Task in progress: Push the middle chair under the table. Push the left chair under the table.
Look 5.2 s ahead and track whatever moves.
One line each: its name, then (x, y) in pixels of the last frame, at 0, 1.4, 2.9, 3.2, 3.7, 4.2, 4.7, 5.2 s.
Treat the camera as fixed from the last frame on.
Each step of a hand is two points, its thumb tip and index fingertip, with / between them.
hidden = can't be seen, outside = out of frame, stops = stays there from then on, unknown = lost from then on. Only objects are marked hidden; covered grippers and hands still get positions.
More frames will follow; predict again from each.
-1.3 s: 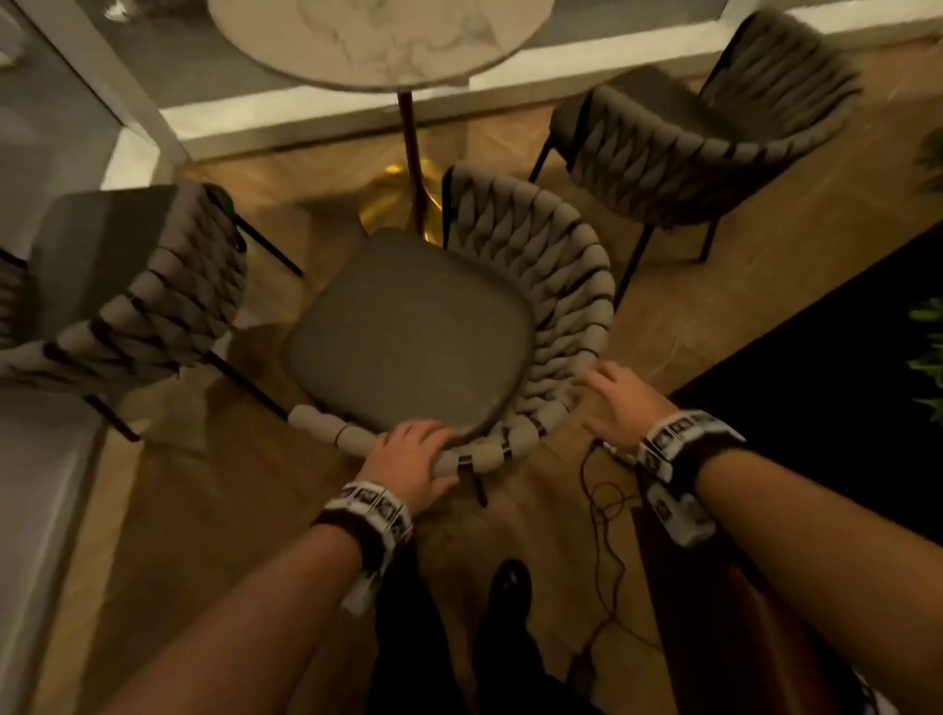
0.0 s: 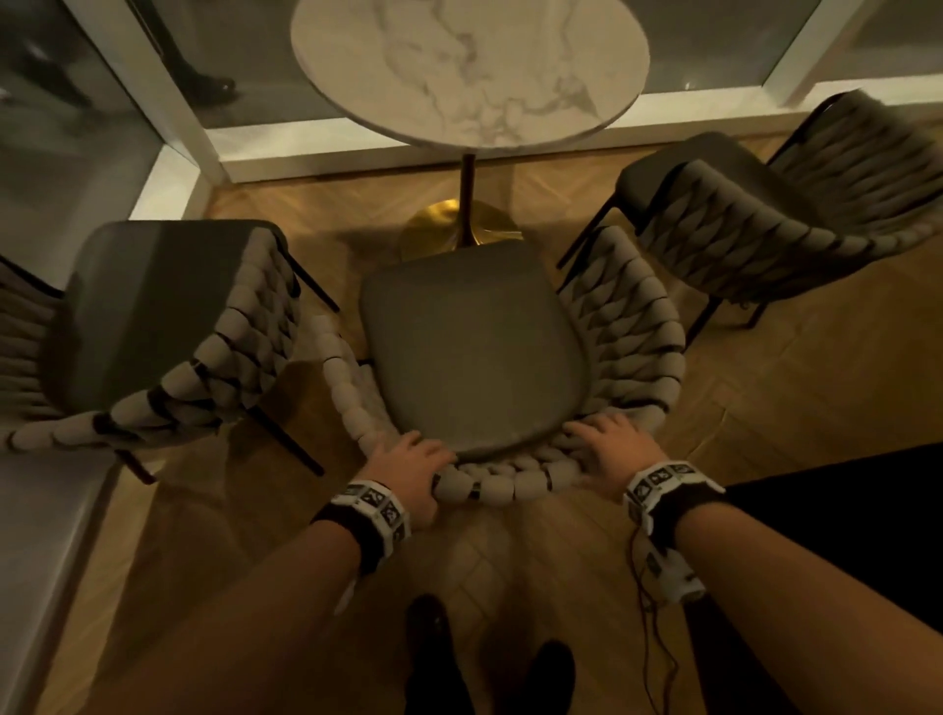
grey woven-back chair: (494, 369) (505, 321) (526, 302) stops
grey woven-back chair: (155, 332) (155, 332) (155, 332) (155, 332) (155, 332) (143, 338) (151, 289) (169, 263)
left hand: (434, 498)/(454, 452) (448, 381)/(466, 360) unknown
right hand: (571, 475)/(563, 423) (623, 369)/(599, 350) unknown

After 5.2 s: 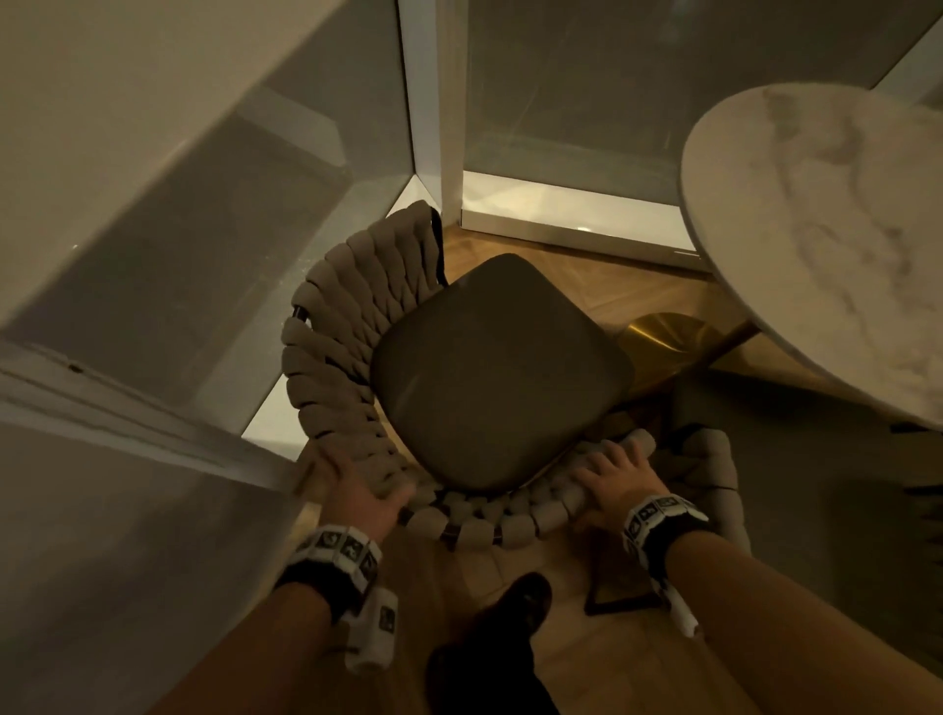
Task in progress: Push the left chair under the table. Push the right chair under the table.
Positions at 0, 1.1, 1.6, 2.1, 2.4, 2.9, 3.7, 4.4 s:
grey woven-back chair: (469, 386) (490, 308) (496, 303) (526, 276) (537, 269) (537, 266) (522, 288) (522, 288)
left hand: (405, 475)/(328, 439) (398, 300)/(397, 281) (425, 368)/(461, 348) (459, 298)/(487, 292) (465, 288)/(500, 284) (463, 300)/(492, 281) unknown
right hand: (579, 516)/(569, 466) (516, 397)/(525, 372) (532, 392)/(539, 371) (568, 352)/(563, 321) (585, 339)/(577, 310) (575, 332)/(578, 313) unknown

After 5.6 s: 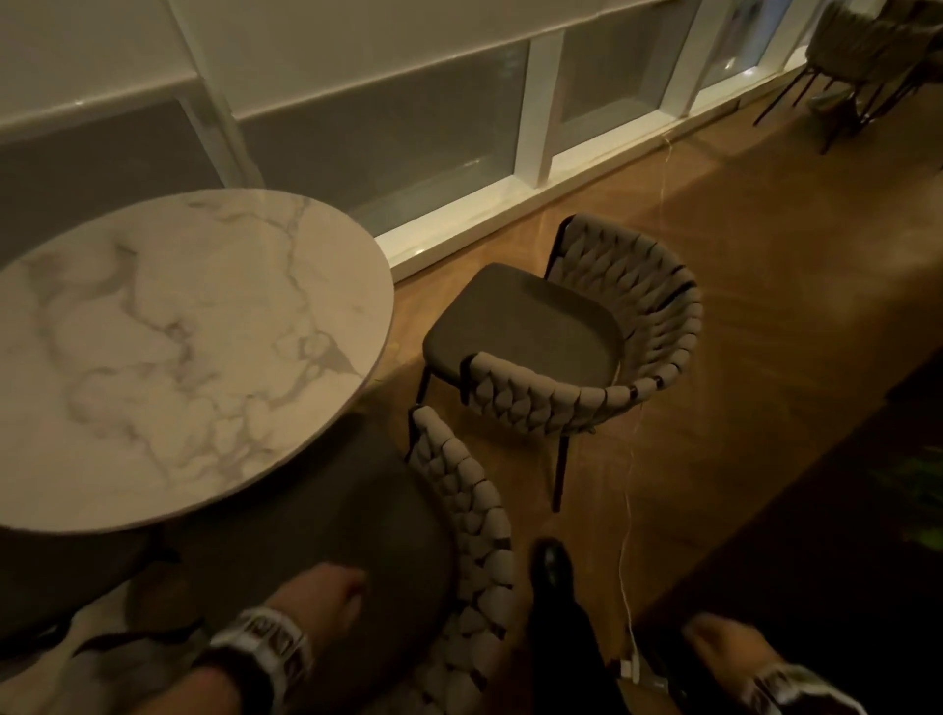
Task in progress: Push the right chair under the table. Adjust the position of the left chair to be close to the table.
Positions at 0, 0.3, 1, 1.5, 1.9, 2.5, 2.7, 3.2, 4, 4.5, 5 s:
grey woven-back chair: (361, 545) (361, 545) (361, 545) (361, 545) (361, 545) (361, 545) (361, 545) (361, 545) (354, 591) (354, 589) (345, 556)
grey woven-back chair: (560, 327) (560, 327) (557, 308) (520, 286) (486, 267) (464, 269) (450, 261) (445, 253) (436, 278) stops

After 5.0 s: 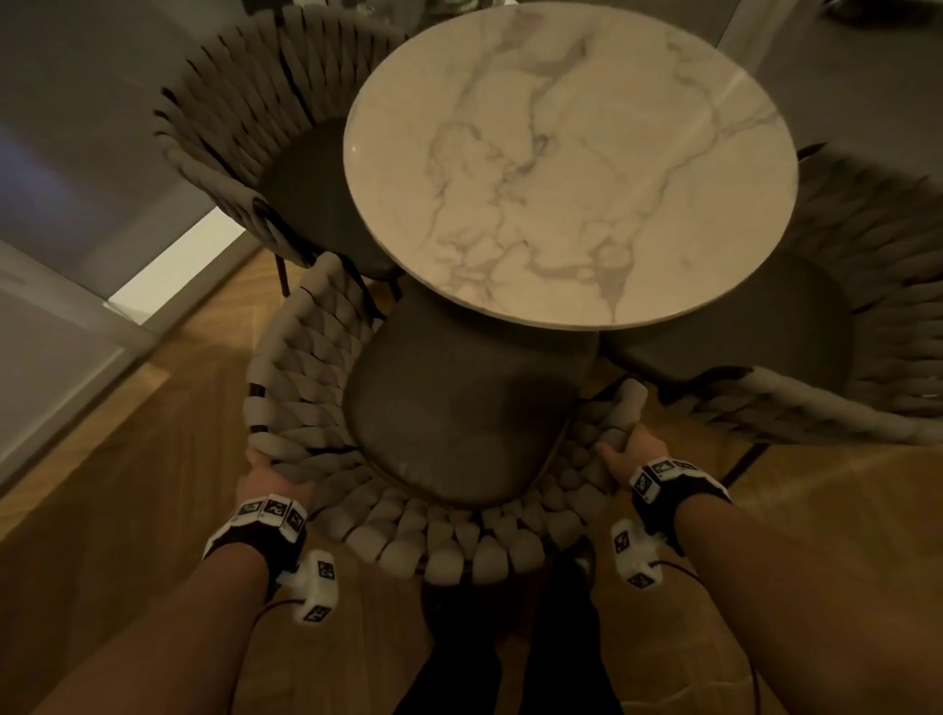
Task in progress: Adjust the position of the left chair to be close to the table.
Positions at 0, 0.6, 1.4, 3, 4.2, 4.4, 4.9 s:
grey woven-back chair: (449, 420) (462, 412) (466, 410) (446, 403) stops
grey woven-back chair: (287, 155) (287, 155) (287, 155) (287, 155) (287, 155) (287, 155) (288, 119)
grey woven-back chair: (803, 317) (849, 306) (847, 315) (824, 190) stops
left hand: (319, 474)/(252, 450) (554, 447)/(532, 425) (629, 480)/(616, 406) unknown
right hand: (597, 445)/(631, 436) (785, 382)/(791, 354) (746, 402)/(734, 371) unknown

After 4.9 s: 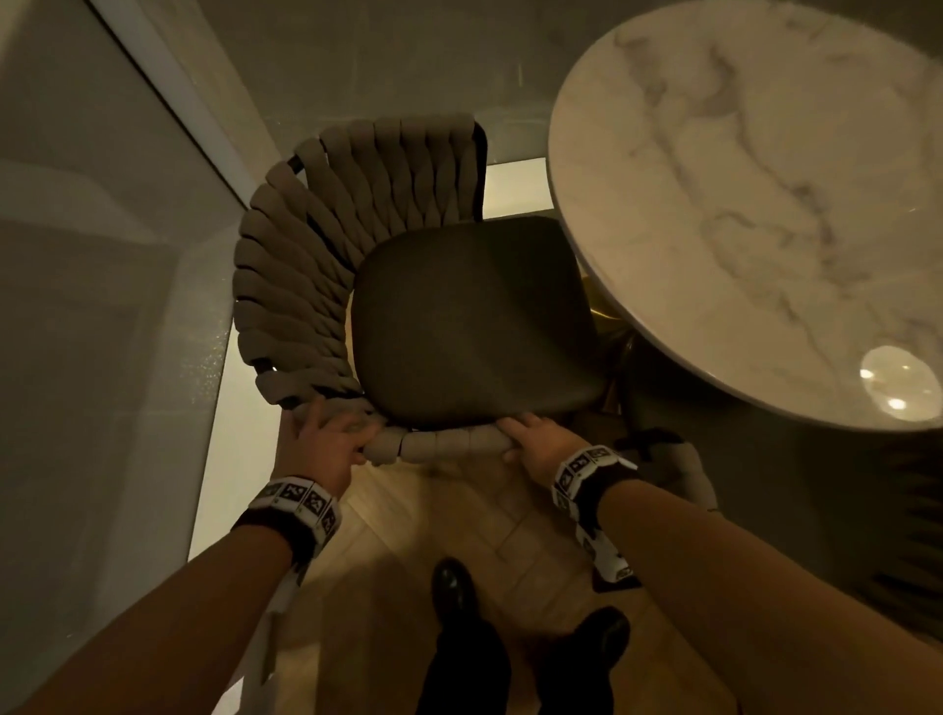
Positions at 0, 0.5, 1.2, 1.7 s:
grey woven-back chair: (796, 509) (796, 509) (838, 523) (837, 519)
grey woven-back chair: (427, 302) (456, 265) stops
left hand: (343, 453)/(383, 410) (384, 394)/(421, 366) (516, 412)/(532, 371) (519, 409)/(536, 369)
right hand: (503, 453)/(495, 421) (541, 400)/(534, 372) (698, 540)/(712, 508) (699, 543)/(714, 506)

